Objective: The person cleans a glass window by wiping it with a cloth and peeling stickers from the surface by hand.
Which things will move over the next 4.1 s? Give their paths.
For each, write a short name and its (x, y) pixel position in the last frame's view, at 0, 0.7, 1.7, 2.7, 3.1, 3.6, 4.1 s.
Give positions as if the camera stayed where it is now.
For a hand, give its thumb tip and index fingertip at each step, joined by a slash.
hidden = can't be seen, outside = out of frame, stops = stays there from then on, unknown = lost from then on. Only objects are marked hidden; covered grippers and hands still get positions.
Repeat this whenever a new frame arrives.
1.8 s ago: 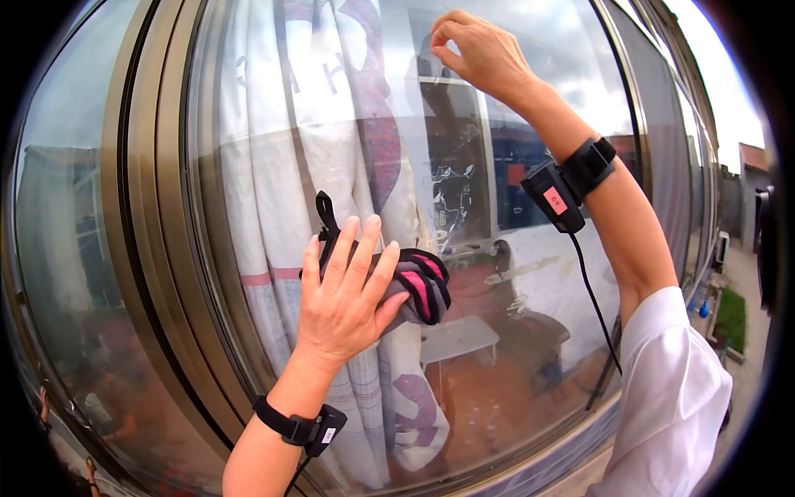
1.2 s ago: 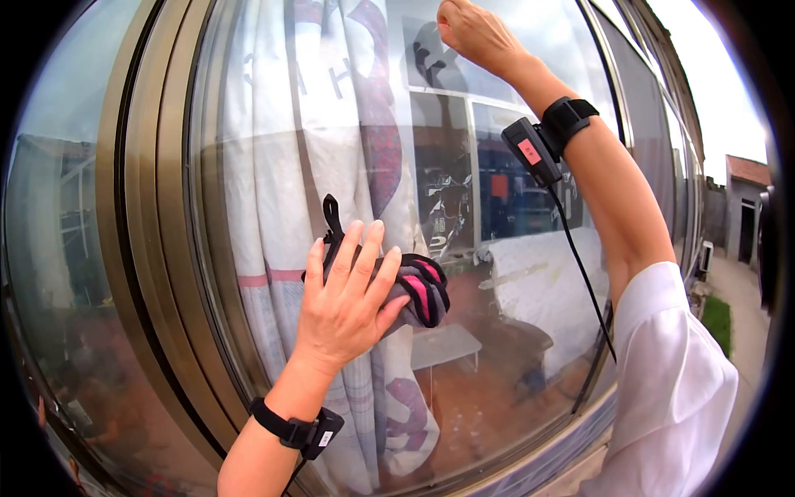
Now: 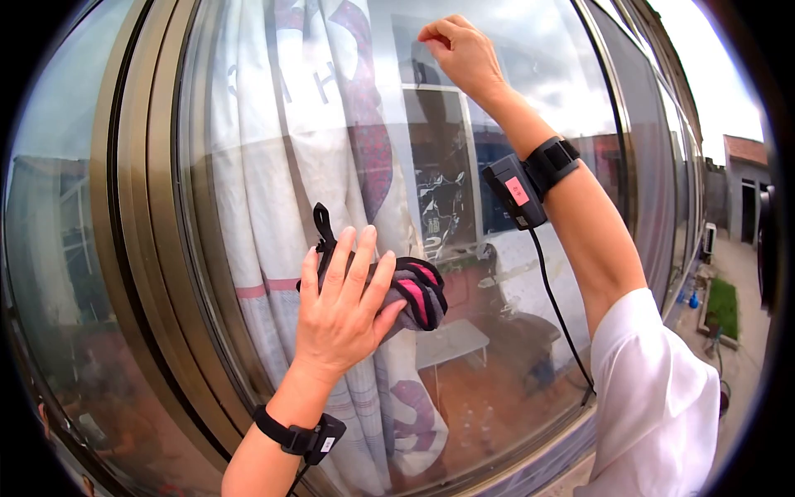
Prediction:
strip of clear tape: (420, 41) (422, 33) (419, 34) (482, 238) hidden hidden hidden
right hand: (432, 38)/(427, 30) (426, 29)/(434, 28) (420, 30)/(433, 27) (494, 236)/(504, 231) (594, 482)/(594, 473) outside (622, 458)/(623, 457)

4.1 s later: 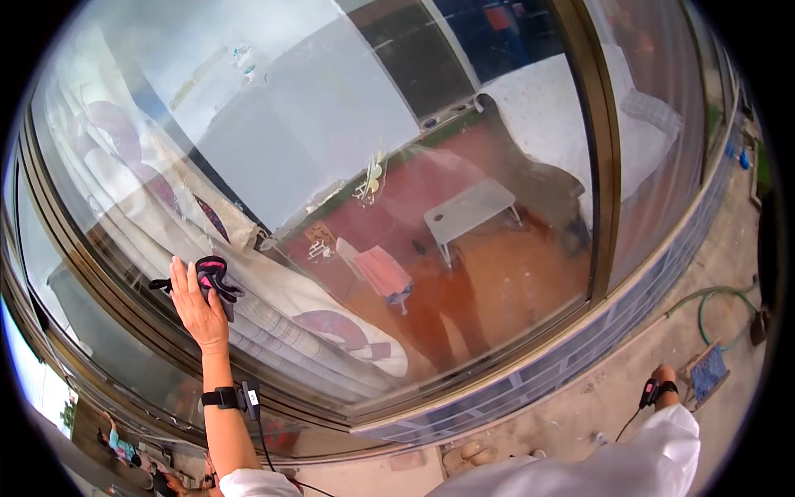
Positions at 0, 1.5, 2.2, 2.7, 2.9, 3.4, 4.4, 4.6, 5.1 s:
gray and pink cleaning cloth: (209, 281) (588, 387) (590, 395) (467, 394) (456, 393) (421, 435) (363, 450) (359, 452) (355, 464)
left hand: (209, 285)/(188, 263) (597, 354)/(597, 352) (601, 361)/(602, 359) (474, 362)/(476, 361) (449, 358)/(452, 358) (413, 404)/(420, 401) (342, 441)/(355, 441) (339, 443)/(352, 442) (336, 445)/(346, 440)
right hand: (646, 370)/(650, 367) (633, 337)/(622, 314) (625, 350)/(625, 351) (676, 478)/(679, 470) (677, 431)/(680, 425) (508, 261)/(500, 226) (402, 160)/(384, 136) (405, 161)/(384, 140) (395, 204)/(374, 184)

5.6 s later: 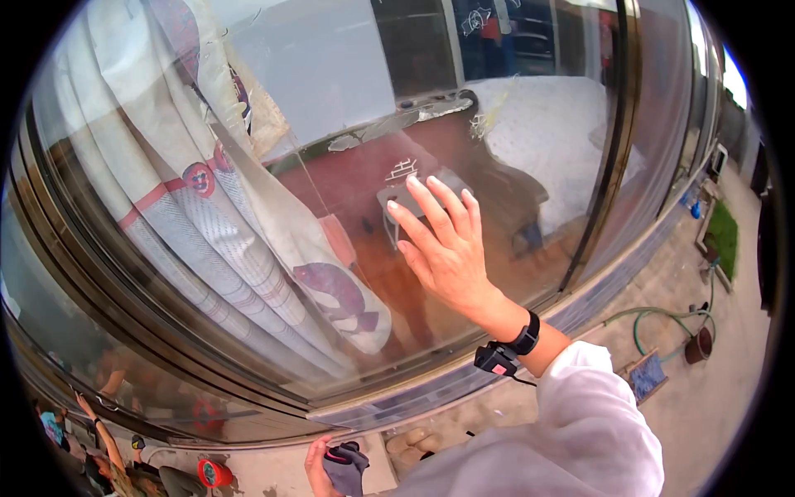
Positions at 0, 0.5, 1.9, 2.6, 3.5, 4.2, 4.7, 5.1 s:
gray and pink cleaning cloth: (344, 467) (335, 464) (338, 468) (342, 468) (345, 472) (341, 472) (340, 465) (278, 307)
left hand: (318, 441)/(325, 437) (310, 439)/(316, 436) (313, 441)/(320, 437) (316, 441)/(323, 437) (319, 444)/(326, 441) (317, 444)/(323, 441) (314, 435)/(321, 432) (278, 319)/(232, 294)
right hand: (412, 234)/(400, 197) (421, 206)/(429, 189) (424, 186)/(441, 177) (421, 190)/(442, 179) (425, 190)/(441, 179) (427, 197)/(432, 180) (457, 175)/(467, 171) (510, 87)/(521, 51)

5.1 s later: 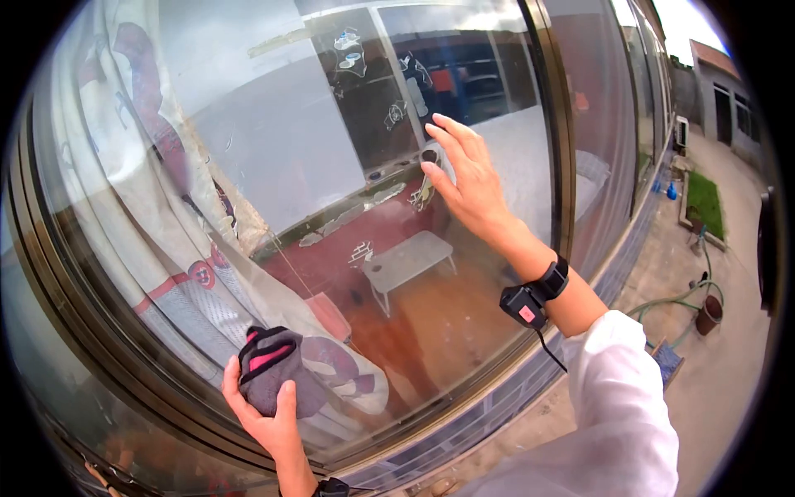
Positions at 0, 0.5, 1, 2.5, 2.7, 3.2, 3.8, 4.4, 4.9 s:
gray and pink cleaning cloth: (278, 370) (279, 312) (280, 313) (282, 313) (282, 313) (282, 314) hidden hidden (284, 313)
left hand: (279, 380)/(241, 362) (280, 314)/(260, 291) (281, 313)/(260, 293) (277, 318)/(262, 295) (278, 318)/(263, 295) (287, 315)/(263, 295) unknown
right hand: (432, 163)/(434, 130) (439, 99)/(431, 80) (436, 80)/(449, 76) (426, 72)/(431, 61) (430, 81)/(429, 74) (435, 78)/(437, 68) (440, 73)/(433, 66) (441, 74)/(438, 71) (430, 69)/(436, 65)

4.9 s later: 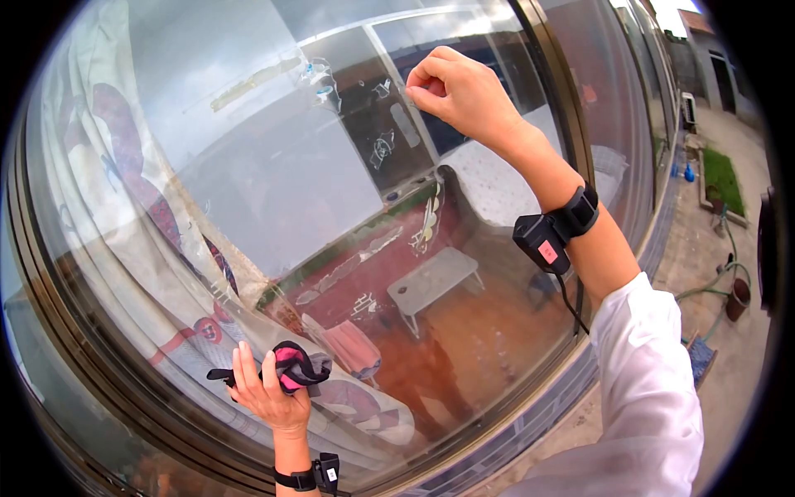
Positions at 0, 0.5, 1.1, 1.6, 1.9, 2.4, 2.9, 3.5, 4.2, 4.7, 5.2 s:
right hand: (415, 90)/(422, 84) (416, 91)/(423, 86) (405, 99)/(414, 94) (425, 106)/(432, 95) (422, 109)/(419, 101) (423, 109)/(432, 100) (425, 102)/(423, 115) (231, 120)/(210, 103) (220, 109)/(227, 90) (233, 88)/(244, 69) (221, 189)/(197, 174)

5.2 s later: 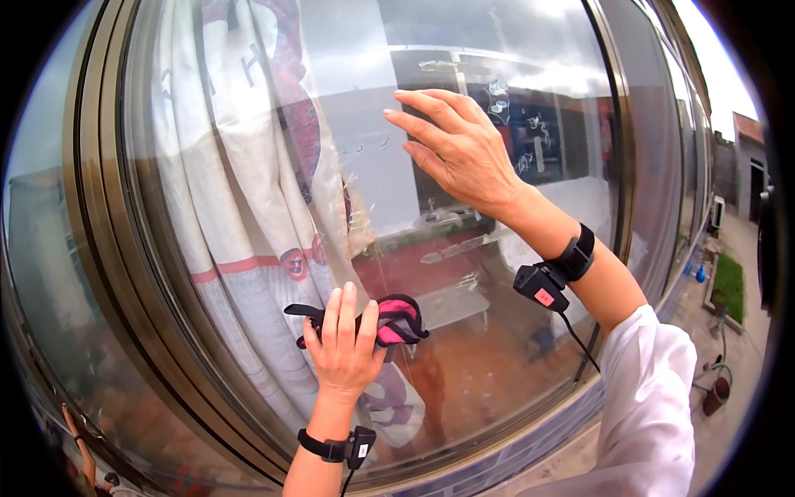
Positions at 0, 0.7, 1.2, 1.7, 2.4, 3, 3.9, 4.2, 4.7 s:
right hand: (414, 133)/(404, 110) (393, 101)/(407, 97) (393, 99)/(408, 93) (406, 95)/(404, 90) (405, 103)/(407, 100) (407, 111)/(391, 97) (399, 164)/(393, 152) (390, 194)/(375, 175) (406, 258)/(371, 245)

